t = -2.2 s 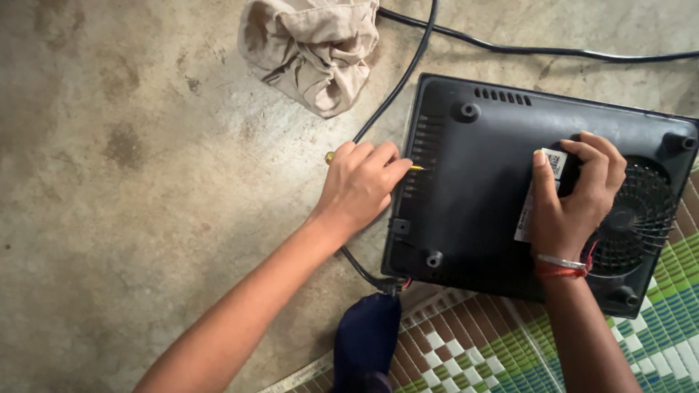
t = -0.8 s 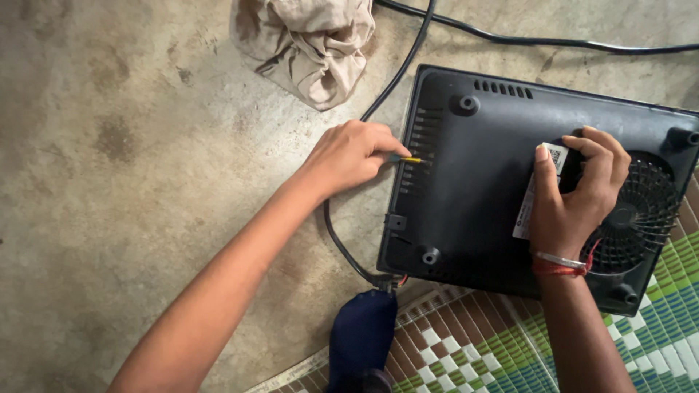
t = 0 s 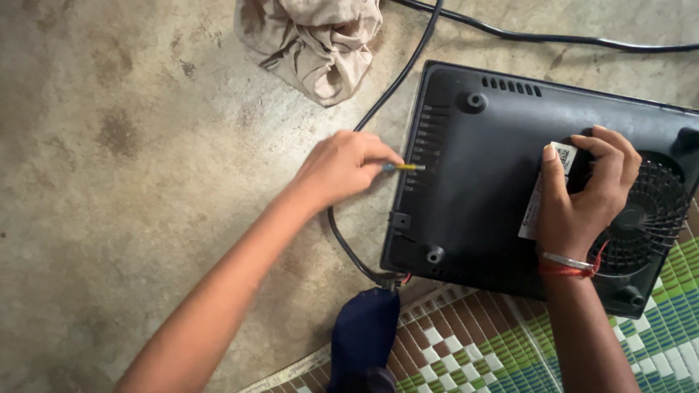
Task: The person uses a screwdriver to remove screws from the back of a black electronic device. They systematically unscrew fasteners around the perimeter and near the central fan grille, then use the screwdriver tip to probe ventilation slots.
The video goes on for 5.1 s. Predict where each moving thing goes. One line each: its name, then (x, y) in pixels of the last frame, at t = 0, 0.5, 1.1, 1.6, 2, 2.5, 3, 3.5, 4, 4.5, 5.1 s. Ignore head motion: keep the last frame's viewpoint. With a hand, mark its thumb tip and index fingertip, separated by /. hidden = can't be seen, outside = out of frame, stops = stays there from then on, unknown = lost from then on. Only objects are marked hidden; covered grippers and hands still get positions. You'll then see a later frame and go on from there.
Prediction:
yellow screwdriver: (384, 167) (396, 169) (393, 171) (387, 198) (388, 200) (388, 197) (389, 184) (386, 172) hidden hidden hidden
left hand: (381, 166)/(398, 161) (394, 168)/(412, 163) (389, 166)/(405, 162) (382, 191)/(399, 189) (385, 194)/(401, 192) (385, 195)/(401, 183) (388, 179)/(399, 174) (386, 177)/(399, 159) (383, 183)/(399, 168) (375, 164)/(376, 167) (354, 184)/(366, 163)
right hand: (550, 152)/(573, 150) (550, 154)/(575, 149) (551, 158)/(575, 152) (550, 162)/(573, 154) (550, 164)/(571, 156) (547, 157)/(570, 150) (546, 156)/(570, 150) (538, 153)/(569, 122) stops

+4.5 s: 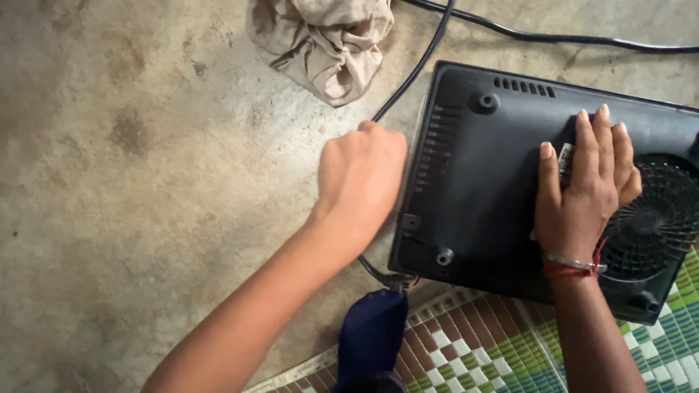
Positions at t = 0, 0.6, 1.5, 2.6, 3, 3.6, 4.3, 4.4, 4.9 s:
yellow screwdriver: hidden hidden (385, 210) (417, 161) (403, 133) (412, 156) (414, 169) stops
left hand: (382, 162)/(384, 166) (361, 182)/(373, 162) (393, 190)/(407, 186) (409, 167)/(430, 154) (407, 142)/(429, 144) (402, 156)/(424, 149) (404, 173)/(422, 158) (405, 176)/(421, 160) (411, 164)/(414, 159)
right hand: (546, 155)/(581, 124) (547, 156)/(580, 126) (545, 152)/(580, 125) (546, 151)/(582, 120) (547, 153)/(581, 124) (545, 155)/(578, 126) (540, 164)/(570, 137) stops

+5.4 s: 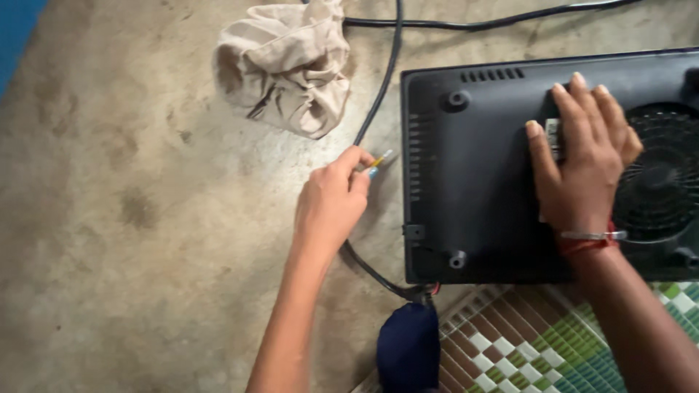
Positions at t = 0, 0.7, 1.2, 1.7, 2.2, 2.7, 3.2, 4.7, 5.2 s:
yellow screwdriver: (365, 171) (375, 173) (375, 187) (402, 188) (386, 164) (388, 183) (393, 172) (404, 171) (408, 160)
left hand: (365, 175)/(370, 163) (393, 183)/(409, 166) (382, 195)/(405, 175) (397, 192)/(412, 174) (405, 180)/(417, 171) (385, 189)/(402, 174) (390, 180)/(409, 171) (397, 171)/(412, 163) (393, 163)/(413, 155)

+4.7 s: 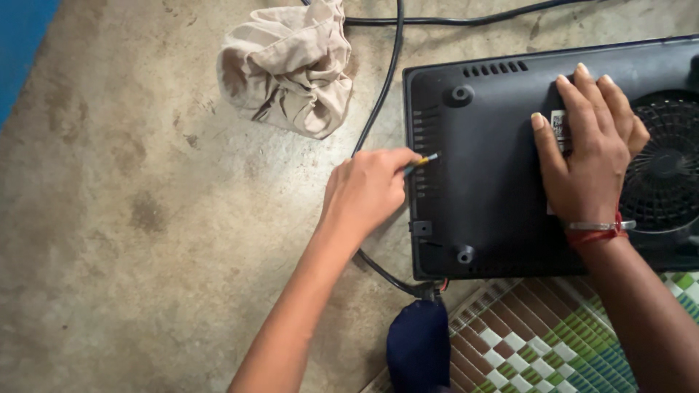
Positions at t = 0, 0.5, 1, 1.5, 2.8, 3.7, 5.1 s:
left hand: (399, 169)/(414, 160) (396, 161)/(416, 152) (403, 161)/(415, 153) (403, 175)/(414, 155) (321, 160)/(323, 147) (402, 201)/(413, 173) (385, 188)/(415, 172)

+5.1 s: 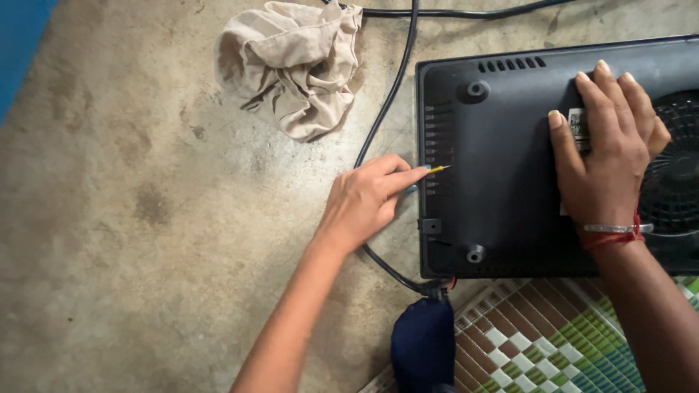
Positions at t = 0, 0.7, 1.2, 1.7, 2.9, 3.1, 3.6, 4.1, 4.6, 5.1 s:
yellow screwdriver: (413, 176) (412, 195) (403, 191) (415, 198) (422, 106) (432, 108) (426, 104) (426, 100) (428, 101) (433, 102)
left hand: (395, 186)/(426, 171) (402, 201)/(423, 190) (399, 197)/(418, 187) (403, 209)/(428, 198) (410, 128)/(423, 100) (415, 134)/(434, 104) (409, 127)/(431, 100) (416, 126)/(432, 102) (421, 126)/(431, 108) (430, 130)/(436, 107)

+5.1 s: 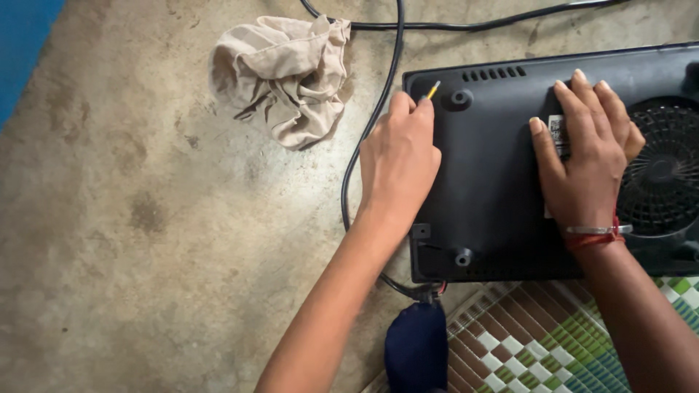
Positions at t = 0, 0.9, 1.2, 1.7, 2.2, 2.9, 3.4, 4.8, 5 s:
yellow screwdriver: (422, 106) (401, 212) (340, 204) (355, 183) (405, 195) (447, 228) (489, 254) (512, 286) (518, 292)
black induction cooktop: (556, 167) (556, 167) (556, 167) (559, 218) (587, 223) (624, 208) stops
left hand: (419, 133)/(425, 111) (414, 229)/(404, 227) (347, 221)/(356, 207) (361, 197)/(368, 195) (411, 211)/(418, 211) (455, 221)/(459, 225) (484, 250)/(497, 259) (461, 255)/(464, 249) (477, 260)/(485, 249)
right hand: (536, 124)/(562, 86) (614, 223)/(616, 176) (656, 202)/(666, 200) outside/(664, 226) outside outside (502, 309)/(506, 287) (518, 313)/(518, 287) (519, 314)/(514, 288)

